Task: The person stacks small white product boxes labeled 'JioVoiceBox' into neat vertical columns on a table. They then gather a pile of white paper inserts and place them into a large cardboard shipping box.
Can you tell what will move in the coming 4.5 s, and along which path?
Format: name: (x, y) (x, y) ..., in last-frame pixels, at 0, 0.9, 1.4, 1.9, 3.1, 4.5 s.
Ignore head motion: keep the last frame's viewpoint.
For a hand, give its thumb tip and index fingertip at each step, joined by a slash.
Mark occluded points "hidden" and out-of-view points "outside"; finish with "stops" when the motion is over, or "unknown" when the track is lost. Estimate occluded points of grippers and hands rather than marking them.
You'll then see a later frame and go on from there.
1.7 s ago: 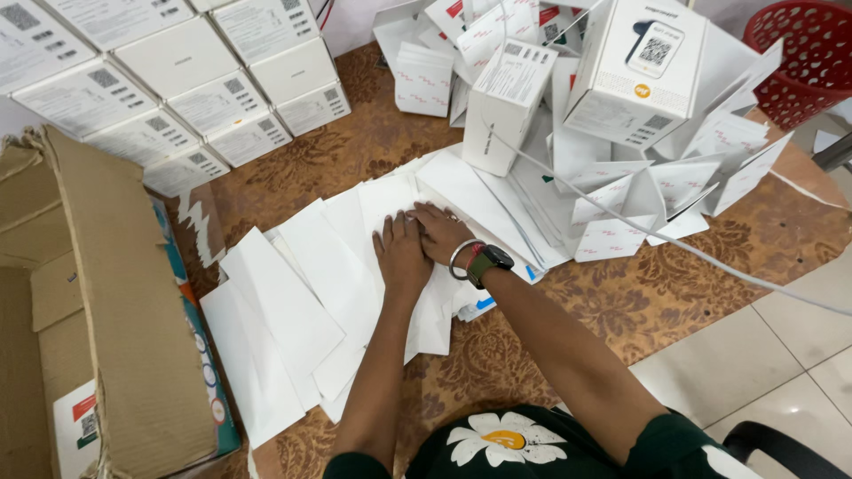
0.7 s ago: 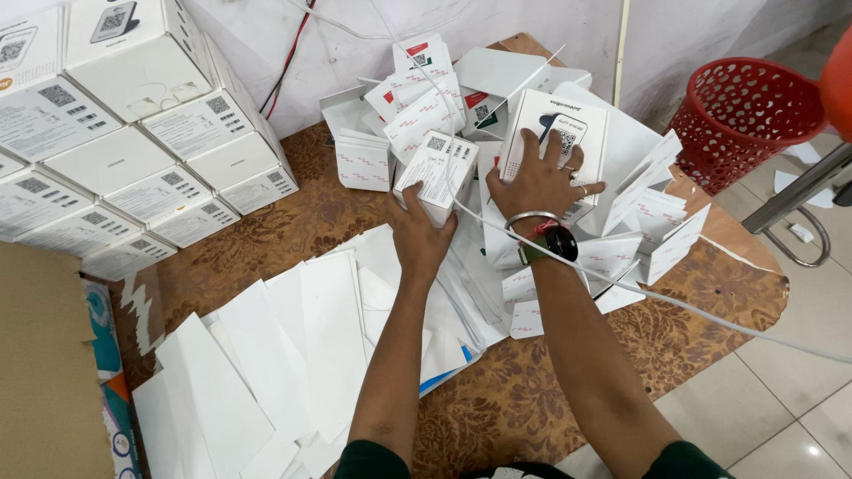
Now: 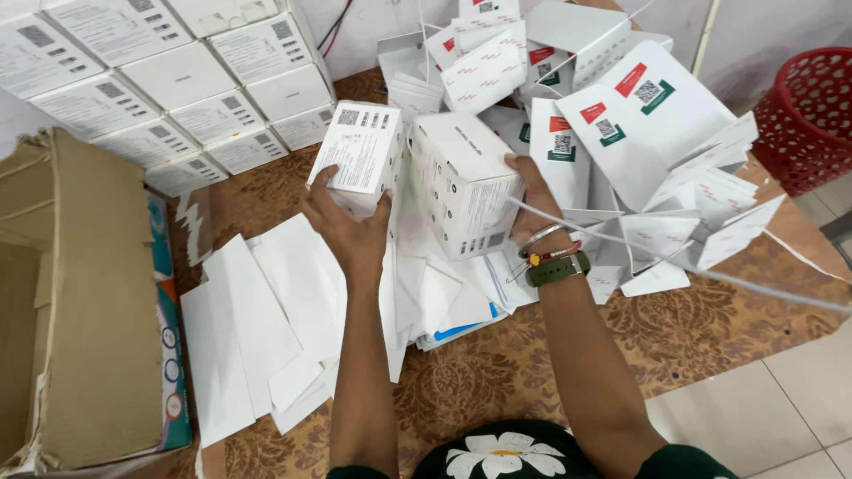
white JioVoiceBox product box: (357, 157) (296, 230) (280, 266) (269, 298) (167, 215) outside
white JioVoiceBox product box: (466, 184) (369, 216) (378, 213) stops
left hand: (389, 197)/(332, 167) (318, 275)/(245, 243) (301, 310)/(232, 273) (254, 340)/(193, 298) (243, 260)/(100, 238) (75, 12)/outside
right hand: (514, 154)/(494, 156) (372, 209)/(375, 184) (272, 234)/(281, 204) (265, 232)/(294, 225) (225, 170)/(229, 150) (195, 74)/outside

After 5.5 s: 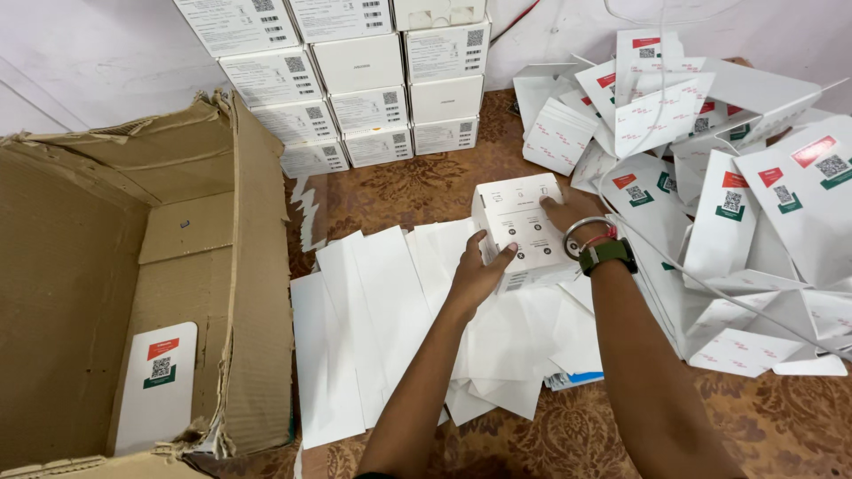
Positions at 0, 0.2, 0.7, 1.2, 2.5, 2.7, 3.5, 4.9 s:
white JioVoiceBox product box: (524, 232) (520, 232) (497, 240) (430, 231) (424, 256) (421, 235) outside hidden
left hand: (517, 247)/(485, 232) (509, 249)/(480, 227) (456, 250)/(444, 239) (410, 269)/(403, 251) (384, 273)/(378, 264) (380, 254)/(378, 242) outside (397, 305)/(343, 284)
right hand: (543, 202)/(558, 184) (540, 210)/(555, 188) (518, 233)/(532, 210) (415, 263)/(423, 228) (462, 255)/(471, 245) (461, 235)/(468, 223) outside (458, 262)/(475, 224)

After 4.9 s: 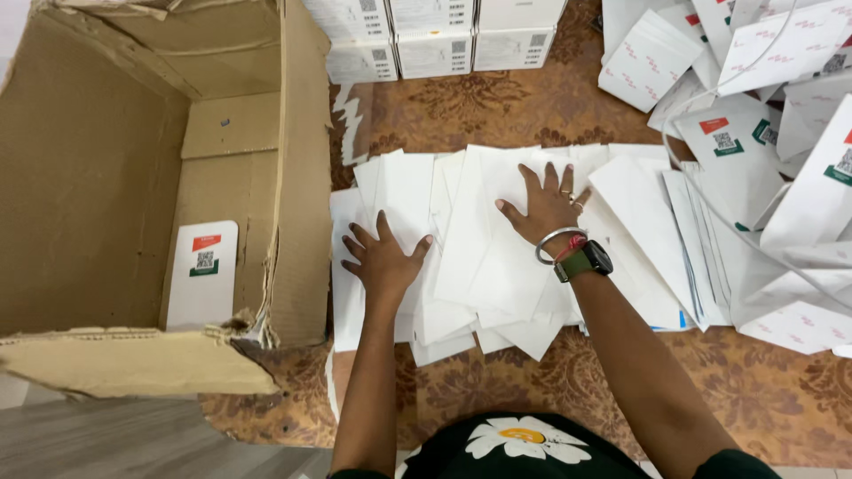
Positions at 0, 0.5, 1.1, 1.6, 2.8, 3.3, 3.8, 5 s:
stack of white paper inserts: hidden hidden (538, 211) (509, 192) (482, 181) (514, 204) (495, 205) (525, 214)
left hand: (431, 242)/(378, 214) (501, 271)/(442, 223) (554, 283)/(489, 223) (504, 259)/(472, 207) (470, 258)/(461, 201) (491, 268)/(481, 222) (478, 250)/(463, 213) (474, 282)/(450, 221)
right hand: (499, 205)/(523, 168) (507, 232)/(518, 199) (553, 217)/(546, 199) (552, 222)/(541, 197) (538, 207)/(499, 185) (536, 209)/(494, 192) (519, 211)/(494, 192) (574, 214)/(517, 186)

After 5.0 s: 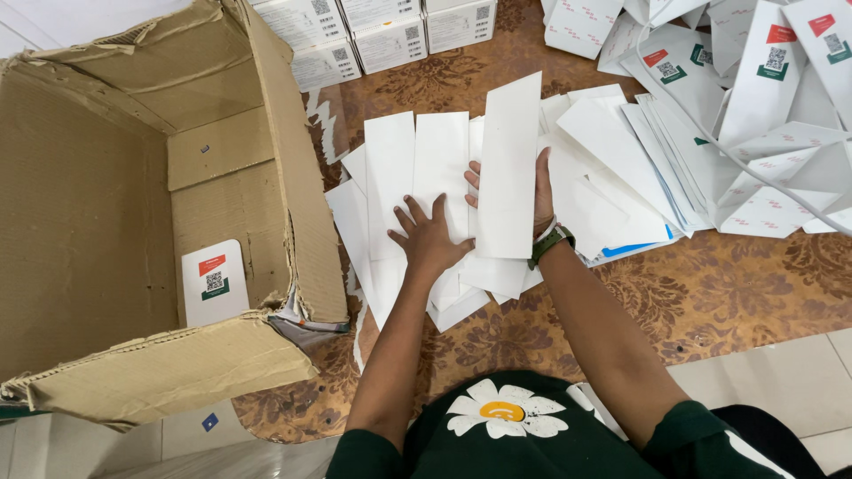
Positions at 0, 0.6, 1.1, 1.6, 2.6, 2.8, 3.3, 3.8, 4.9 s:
stack of white paper inserts: (509, 166) (494, 170) (492, 159) (488, 180) (488, 166) (496, 175) (503, 180) (491, 184) (503, 178)
left hand: (476, 246)/(439, 196) (490, 218)/(463, 178) (512, 246)/(489, 189) (444, 229)/(386, 198) (506, 228)/(486, 182) (501, 231)/(482, 191) (454, 242)/(414, 203) (436, 216)/(400, 189) (481, 170)/(456, 152)
right hand: (553, 154)/(494, 146) (529, 147)/(481, 147) (519, 157)/(475, 156) (508, 161)/(472, 163) (517, 158)/(477, 156) (526, 156)/(475, 156) (554, 149)/(479, 150) (529, 153)/(472, 160) (532, 151)/(490, 155)

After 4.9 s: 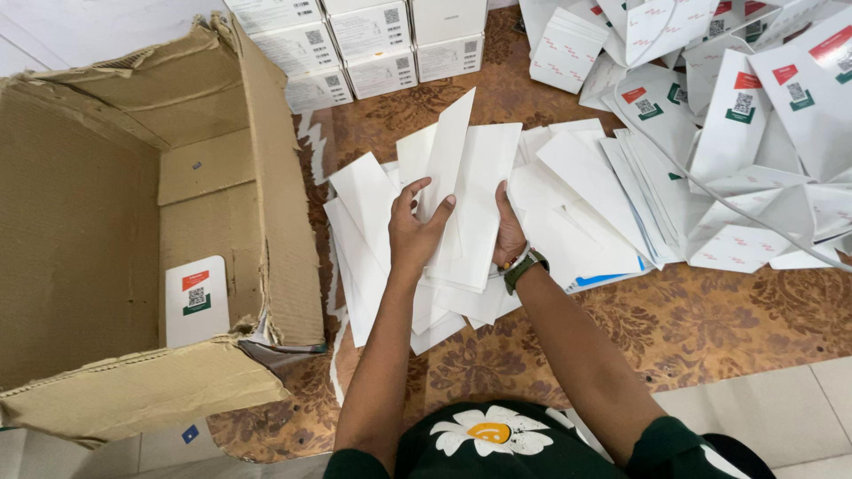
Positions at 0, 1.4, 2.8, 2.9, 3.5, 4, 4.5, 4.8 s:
stack of white paper inserts: (477, 206) (479, 207) (434, 159) (419, 173) (474, 186) (503, 156) (539, 195) (499, 210)
left hand: (453, 199)/(430, 180) (387, 200)/(375, 180) (476, 257)/(421, 181) (478, 265)/(437, 193) (475, 272)/(442, 199) (473, 273)/(439, 202) (475, 250)/(434, 211) (433, 247)/(385, 207)
right hand: (505, 182)/(466, 182) (491, 186)/(454, 181) (427, 217)/(428, 157) (419, 232)/(424, 157) (453, 220)/(455, 136) (474, 196)/(469, 166) (550, 163)/(524, 165) (517, 171)/(481, 179)

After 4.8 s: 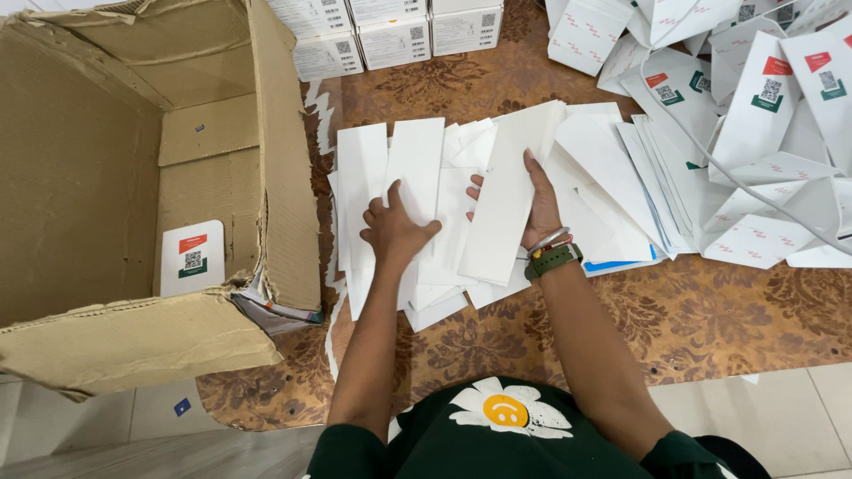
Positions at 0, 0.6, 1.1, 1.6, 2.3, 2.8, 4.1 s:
stack of white paper inserts: (510, 193) (483, 182) (485, 189) (481, 187) (483, 188) (482, 190) (476, 129)
left hand: (439, 228)/(394, 184) (496, 232)/(467, 198) (410, 223)/(357, 195) (413, 200)/(372, 173) (416, 227)/(364, 205) (395, 213)/(343, 184) (495, 243)/(418, 155)
right hand: (531, 153)/(493, 161) (503, 157)/(452, 169) (521, 148)/(462, 156) (512, 151)/(463, 160) (500, 159)/(461, 164) (497, 160)/(459, 167) (460, 181)/(443, 149)

